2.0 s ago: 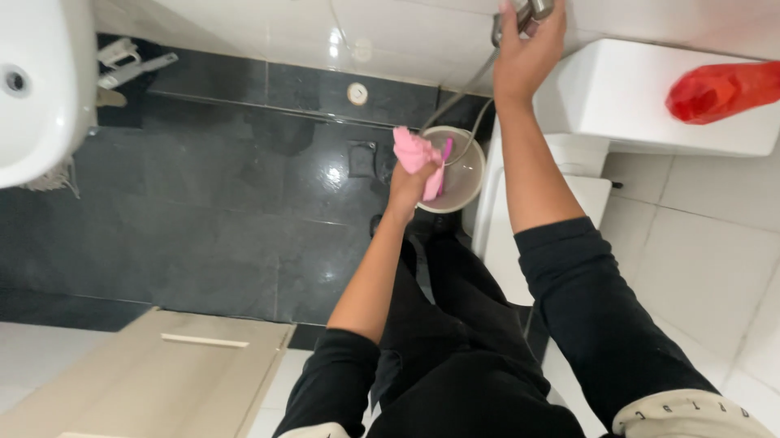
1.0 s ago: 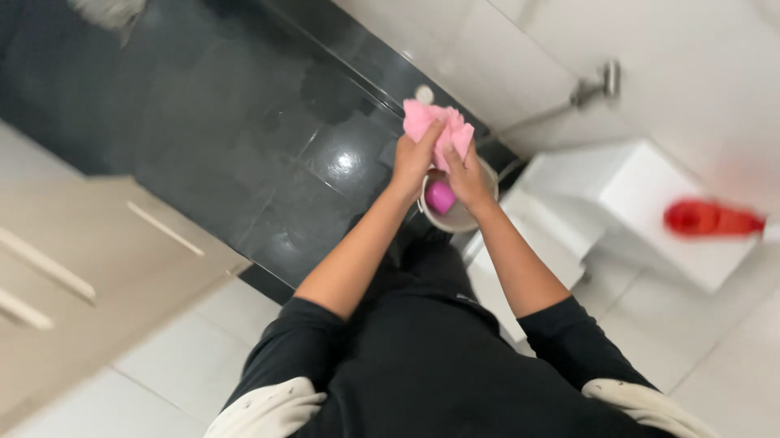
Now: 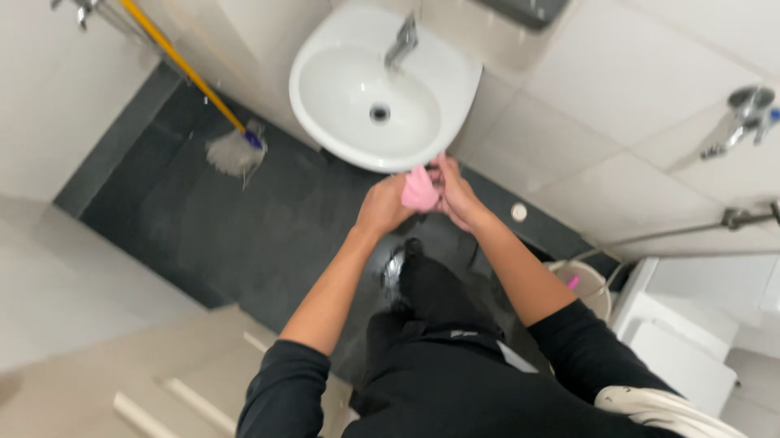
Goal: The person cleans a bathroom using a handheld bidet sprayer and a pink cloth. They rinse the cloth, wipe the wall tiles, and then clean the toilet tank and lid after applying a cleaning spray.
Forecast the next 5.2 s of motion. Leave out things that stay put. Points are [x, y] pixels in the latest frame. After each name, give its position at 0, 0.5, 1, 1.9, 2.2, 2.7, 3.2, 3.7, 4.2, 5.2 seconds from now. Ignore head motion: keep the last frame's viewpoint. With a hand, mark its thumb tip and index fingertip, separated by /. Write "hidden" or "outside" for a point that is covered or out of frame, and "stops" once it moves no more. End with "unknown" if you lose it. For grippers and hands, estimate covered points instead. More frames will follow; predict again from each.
pink cloth: [420, 190] [405, 186] [436, 175] [430, 168] [456, 153] [433, 157] [433, 148] [430, 133] [438, 121] [431, 153]
left hand: [424, 200]/[416, 184] [401, 177]/[410, 168] [434, 172]/[429, 168] [423, 168]/[421, 168] [443, 148]/[455, 137] [423, 148]/[423, 146] [425, 149]/[428, 143] [455, 131]/[429, 131] [454, 102]/[442, 104] [448, 130]/[431, 151]
right hand: [443, 157]/[428, 163] [413, 158]/[389, 185] [424, 191]/[432, 195] [436, 171]/[438, 168] [442, 168]/[461, 144] [422, 169]/[427, 170] [435, 153]/[442, 153] [424, 131]/[436, 139] [423, 137]/[446, 116] [423, 161]/[423, 160]

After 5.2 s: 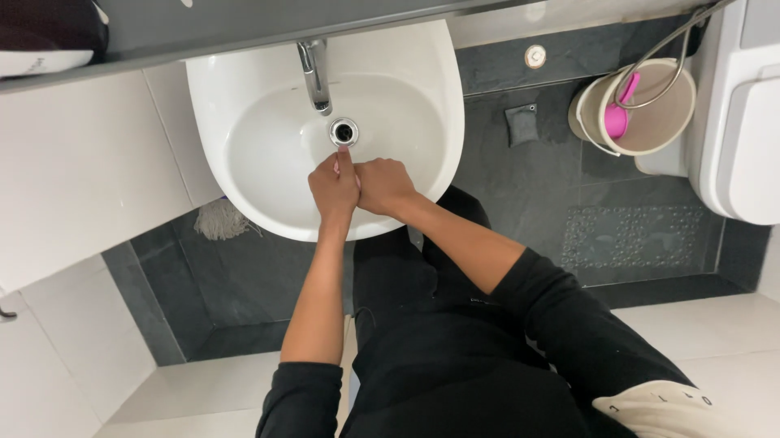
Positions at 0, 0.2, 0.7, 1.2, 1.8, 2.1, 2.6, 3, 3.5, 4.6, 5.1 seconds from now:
pink cloth: [353, 178] [354, 176] [361, 161] [344, 184] [370, 176] [367, 182] [352, 181] [374, 154] [526, 162] outside outside
left hand: [345, 146]/[352, 176] [342, 149]/[343, 159] [351, 181]/[355, 150] [344, 191]/[339, 191] [368, 193]/[359, 175] [352, 187]/[364, 162] [353, 194]/[349, 193] [368, 174]/[353, 143] [478, 134]/[494, 132] outside outside
right hand: [355, 190]/[355, 186] [354, 199]/[350, 160] [362, 172]/[345, 140] [354, 183]/[351, 174] [381, 191]/[358, 155] [367, 207]/[366, 206] [358, 178]/[365, 175] [383, 162]/[373, 130] [591, 163]/[571, 142] outside outside

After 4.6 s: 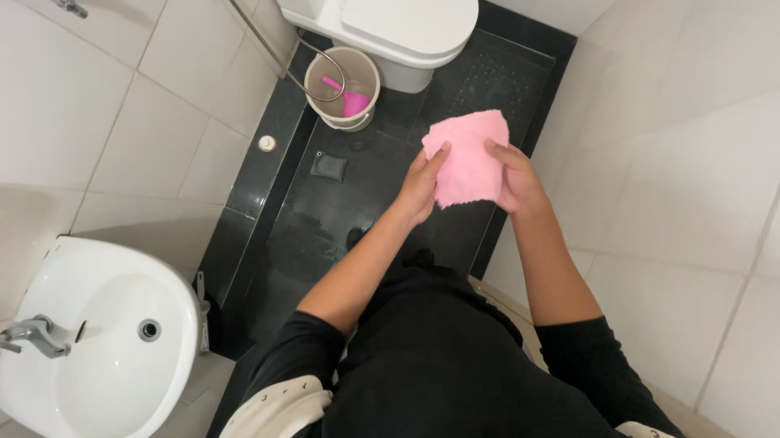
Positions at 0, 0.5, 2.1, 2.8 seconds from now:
pink cloth: [467, 158] [486, 72] outside outside
left hand: [446, 147]/[453, 140] [458, 73]/[448, 59] [293, 112]/[299, 105] [291, 135]/[302, 125]
right hand: [488, 141]/[471, 133] [517, 51]/[488, 47] outside outside

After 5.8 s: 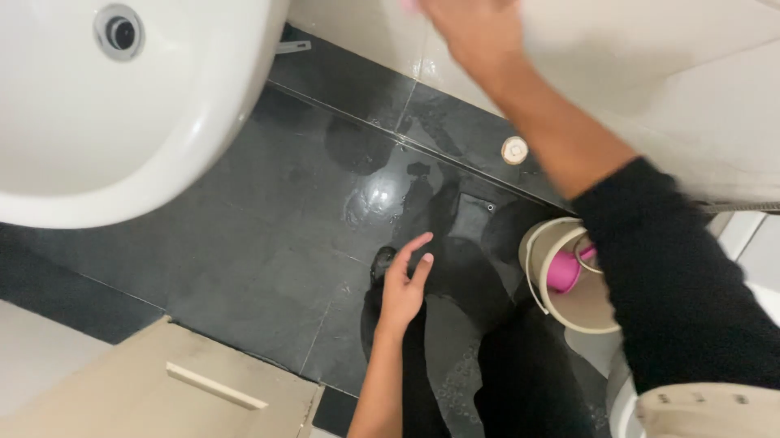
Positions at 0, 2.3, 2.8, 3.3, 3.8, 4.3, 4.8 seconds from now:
pink cloth: hidden hidden hidden [639, 197] [633, 411] outside outside
left hand: [428, 256]/[427, 236] [474, 282]/[476, 264] [471, 287]/[475, 267] [483, 302]/[487, 281] [588, 407]/[584, 376] outside outside

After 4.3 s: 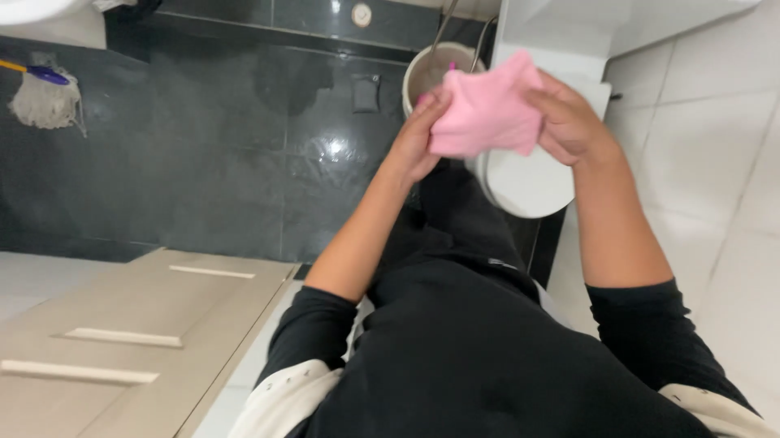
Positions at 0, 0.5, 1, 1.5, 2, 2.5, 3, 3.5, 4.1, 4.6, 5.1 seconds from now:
pink cloth: [487, 109] [576, 121] [748, 145] outside outside [667, 132] [613, 150] [554, 146] [444, 83] [417, 55] [380, 53]
left hand: [446, 95]/[462, 85] [551, 123]/[564, 98] [737, 135]/[774, 123] [751, 130]/[769, 129] outside [638, 121]/[627, 106] [552, 140]/[585, 119] [516, 149]/[536, 141] [461, 107]/[455, 111] [393, 70]/[394, 54] [383, 62]/[378, 87]
right hand: [523, 89]/[506, 64] [622, 123]/[638, 107] [773, 153]/[778, 144] outside outside [722, 120]/[689, 109] [647, 132]/[657, 132] [549, 103]/[497, 119] [448, 86]/[456, 71] [423, 52]/[414, 53] [398, 59]/[397, 48]

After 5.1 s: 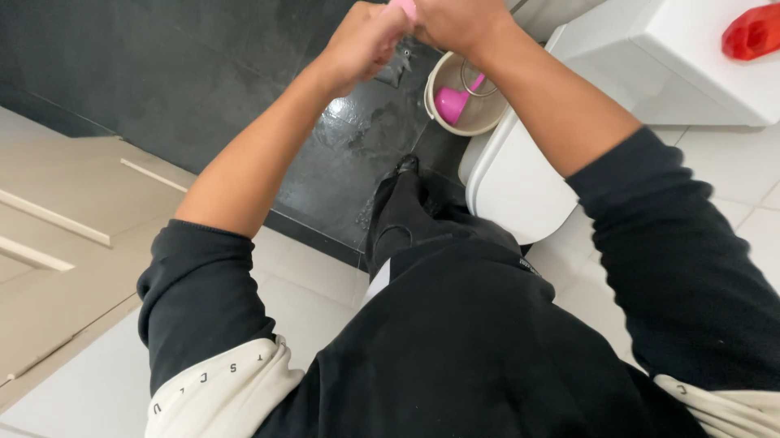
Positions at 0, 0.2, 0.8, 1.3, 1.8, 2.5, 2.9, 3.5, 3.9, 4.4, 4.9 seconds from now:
pink cloth: [405, 10] [400, 5] [327, 116] [352, 137] [372, 135] [367, 125] [373, 59] outside outside hidden hidden
gray fabric charcoal pouch: [392, 68] [392, 68] [392, 68] [392, 68] [392, 68] [368, 70] outside outside outside hidden hidden
left hand: [403, 17]/[389, 43] [402, 1]/[381, 45] [334, 107]/[327, 116] [360, 131]/[354, 137] [378, 128]/[377, 136] [366, 118]/[350, 96] [372, 30]/[344, 4] outside outside unknown
right hand: [420, 28]/[424, 15] [413, 25]/[416, 17] [461, 99]/[463, 80] [409, 120]/[416, 110] [386, 98]/[401, 84] [386, 75]/[369, 70] outside outside outside unknown

